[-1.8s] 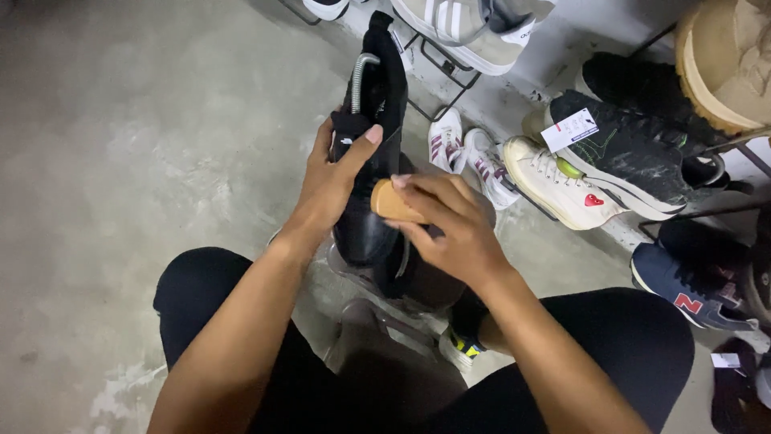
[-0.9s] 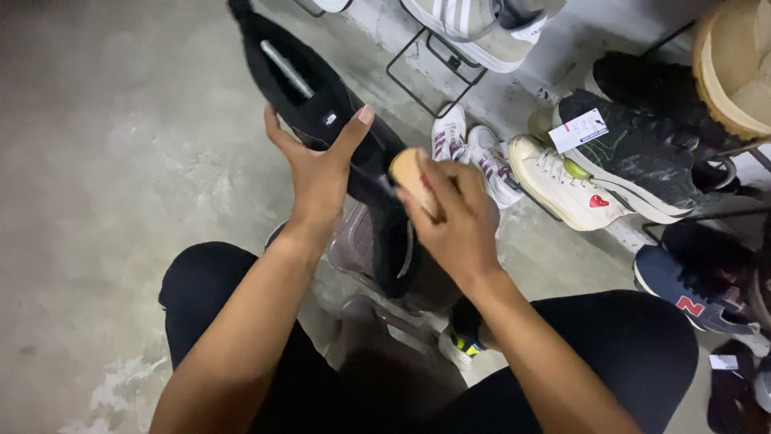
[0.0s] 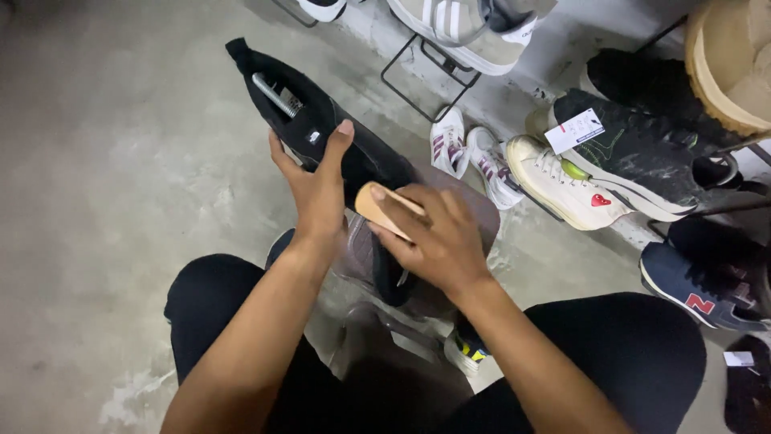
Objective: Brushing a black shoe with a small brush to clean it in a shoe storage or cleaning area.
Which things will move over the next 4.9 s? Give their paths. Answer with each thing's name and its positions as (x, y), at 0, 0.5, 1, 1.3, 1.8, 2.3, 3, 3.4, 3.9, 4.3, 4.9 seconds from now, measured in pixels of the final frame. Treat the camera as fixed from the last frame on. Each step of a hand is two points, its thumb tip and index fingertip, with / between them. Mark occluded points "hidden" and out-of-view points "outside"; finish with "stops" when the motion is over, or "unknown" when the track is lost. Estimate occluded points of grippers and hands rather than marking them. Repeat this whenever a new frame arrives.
black slip-on shoe with shoe tree: (323, 139) (345, 142) (355, 144) (372, 143) (400, 140) (440, 144) (449, 150) (427, 149) (411, 151) (399, 154) (396, 162)
small wooden brush: (385, 210) (419, 197) (397, 227) (419, 203) (440, 182) (462, 180) (471, 166) (443, 176) (452, 151) (434, 162) (393, 216)
left hand: (356, 118)/(270, 132) (359, 117)/(309, 112) (346, 135)/(354, 126) (365, 136)/(376, 124) (364, 115)/(412, 128) (395, 116)/(435, 123) (433, 130)/(436, 113) (414, 128)/(406, 104) (402, 135)/(386, 108) (372, 126)/(384, 110) (361, 121)/(395, 128)
right hand: (375, 221)/(376, 198) (410, 208)/(413, 178) (390, 247)/(397, 216) (414, 220)/(415, 185) (433, 203)/(442, 166) (442, 194)/(462, 156) (456, 181)/(471, 147) (426, 192)/(437, 160) (443, 162)/(457, 128) (421, 177)/(430, 147) (385, 233)/(384, 212)

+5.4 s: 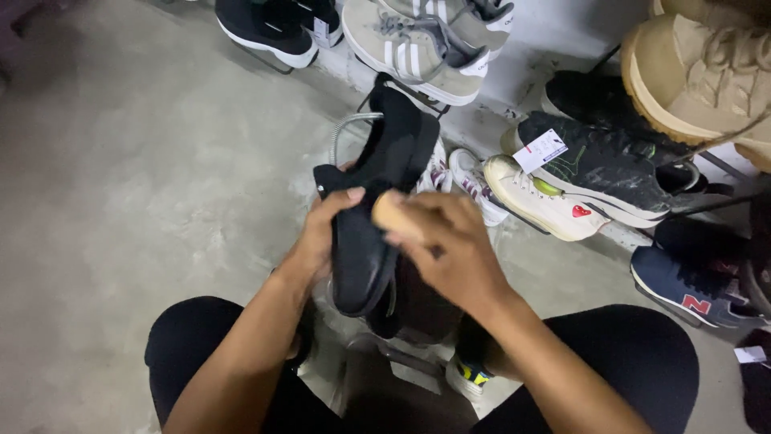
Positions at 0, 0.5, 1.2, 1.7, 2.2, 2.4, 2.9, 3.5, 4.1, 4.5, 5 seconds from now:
black slip-on shoe with shoe tree: (373, 199) (364, 186) (354, 186) (380, 204) (388, 211) (382, 219) (383, 214) (381, 196) (374, 202) (374, 198) (380, 205)
small wooden brush: (399, 217) (396, 227) (385, 264) (426, 190) (427, 179) (415, 190) (453, 157) (371, 225) (397, 194) (380, 213) (418, 171)
left hand: (362, 192)/(368, 180) (347, 162)/(358, 162) (323, 172)/(351, 163) (356, 219)/(377, 210) (381, 228)/(379, 183) (377, 230)/(380, 200) (381, 220)/(381, 190) (342, 172)/(372, 181) (343, 166)/(379, 175) (346, 165)/(376, 171) (345, 176)/(374, 177)
right hand: (394, 237)/(393, 206) (387, 246)/(380, 216) (380, 279)/(378, 261) (413, 209)/(417, 178) (417, 198)/(419, 173) (407, 204)/(406, 183) (439, 170)/(451, 139) (372, 235)/(370, 207) (389, 208)/(386, 179) (378, 231)/(374, 207) (408, 187)/(410, 155)

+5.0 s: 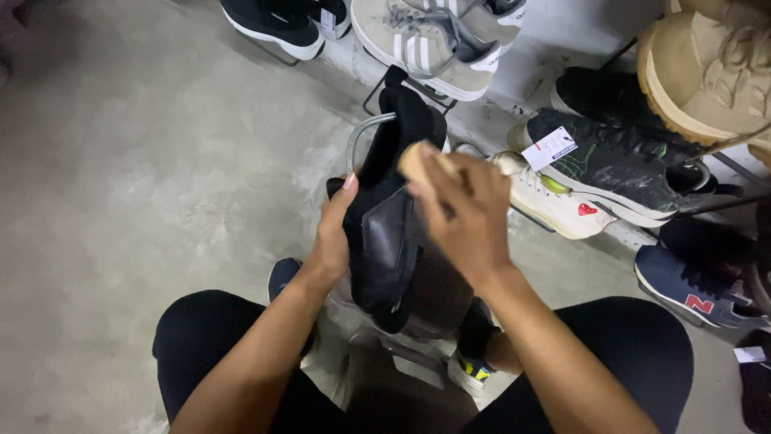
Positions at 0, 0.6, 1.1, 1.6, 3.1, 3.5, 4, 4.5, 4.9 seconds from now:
black slip-on shoe with shoe tree: (388, 203) (388, 206) (394, 214) (400, 220) (359, 207) (366, 214) (368, 222) (357, 239) (351, 234)
small wooden brush: (426, 169) (427, 179) (427, 196) (423, 221) (427, 166) (430, 169) (428, 185) (392, 208) (394, 192)
left hand: (353, 173)/(382, 174) (338, 170)/(371, 167) (385, 217)/(387, 178) (395, 230)/(396, 184) (347, 239)/(346, 180) (358, 246)/(356, 183) (368, 254)/(361, 190) (383, 249)/(368, 197) (381, 239)/(363, 190)
right hand: (416, 184)/(419, 153) (418, 195)/(426, 161) (413, 215)/(420, 190) (413, 235)/(414, 216) (416, 176)/(427, 137) (421, 177)/(434, 137) (410, 193)/(428, 153) (374, 227)/(392, 178) (379, 211)/(402, 169)

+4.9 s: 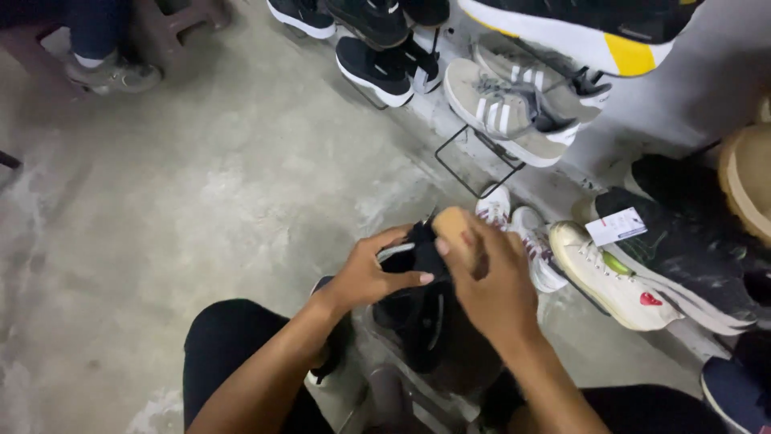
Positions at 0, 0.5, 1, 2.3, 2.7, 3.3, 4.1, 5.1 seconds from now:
small wooden brush: (458, 236) (457, 234) (464, 230) (480, 247) (462, 247) (447, 230) (442, 233) (468, 222)
left hand: (436, 276)/(429, 229) (436, 270)/(431, 230) (438, 272)/(426, 221) (423, 286)/(411, 227) (410, 294)/(401, 232) (411, 302)/(407, 237) (413, 294)/(408, 240) (417, 297)/(411, 238)
right hand: (440, 250)/(470, 217) (440, 250)/(463, 213) (446, 237)/(474, 209) (472, 255)/(488, 222) (450, 253)/(473, 222) (439, 245)/(453, 225) (431, 246)/(444, 223) (462, 228)/(473, 202)

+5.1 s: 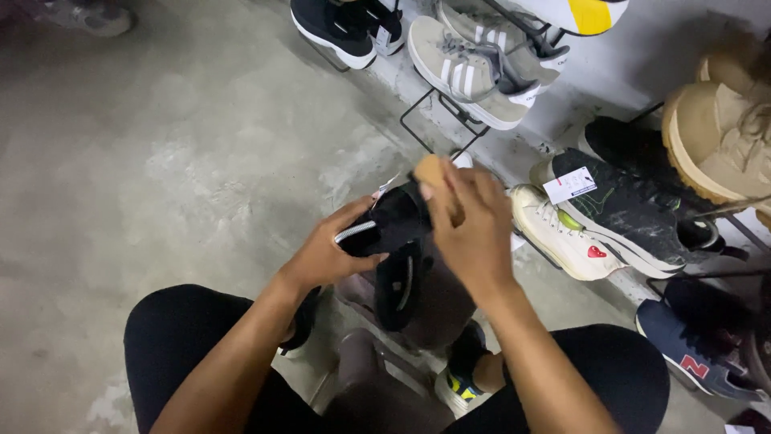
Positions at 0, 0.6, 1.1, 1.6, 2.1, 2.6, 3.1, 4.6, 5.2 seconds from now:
black slip-on shoe with shoe tree: (385, 223) (376, 230) (390, 222) (388, 222) (391, 214) (407, 259) (433, 277) (443, 236) (436, 249)
small wooden brush: (436, 183) (412, 205) (444, 183) (455, 188) (467, 172) (478, 199) (540, 233) (545, 178) (520, 206)
left hand: (387, 260)/(380, 202) (385, 260)/(378, 200) (383, 258)/(378, 194) (378, 272)/(358, 214) (389, 240)/(369, 196) (409, 281)/(396, 228) (451, 311)/(417, 237) (438, 262)/(438, 201) (434, 276)/(427, 214)
right hand: (431, 190)/(441, 162) (396, 219)/(410, 184) (435, 196)/(449, 159) (449, 189)/(460, 167) (466, 168)/(482, 144) (469, 203)/(500, 164) (518, 245)/(561, 198) (535, 188)/(567, 156) (505, 214)/(538, 181)

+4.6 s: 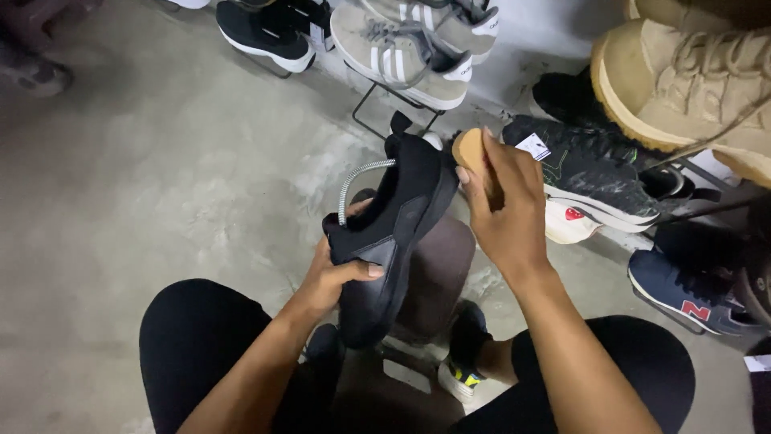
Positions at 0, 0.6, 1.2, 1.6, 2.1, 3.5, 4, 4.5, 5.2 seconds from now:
black slip-on shoe with shoe tree: (385, 239) (379, 255) (380, 265) (380, 254) (382, 265) (413, 229) (412, 242) (427, 240) (430, 264)
small wooden brush: (473, 160) (449, 196) (456, 183) (467, 179) (458, 191) (464, 222) (499, 230) (499, 233) (536, 209)
left hand: (383, 269)/(376, 203) (377, 286)/(366, 219) (368, 296)/(365, 225) (368, 287)/(362, 219) (372, 294)/(367, 224) (401, 234)/(408, 210) (398, 239)/(417, 239) (405, 223)/(428, 233) (422, 275)/(414, 231)
right hand: (468, 172)/(489, 133) (438, 206)/(461, 167) (449, 195)/(471, 162) (447, 196)/(476, 158) (447, 209)/(471, 166) (464, 236)/(470, 200) (493, 252)/(512, 221) (489, 246)/(519, 216) (528, 217)/(559, 189)

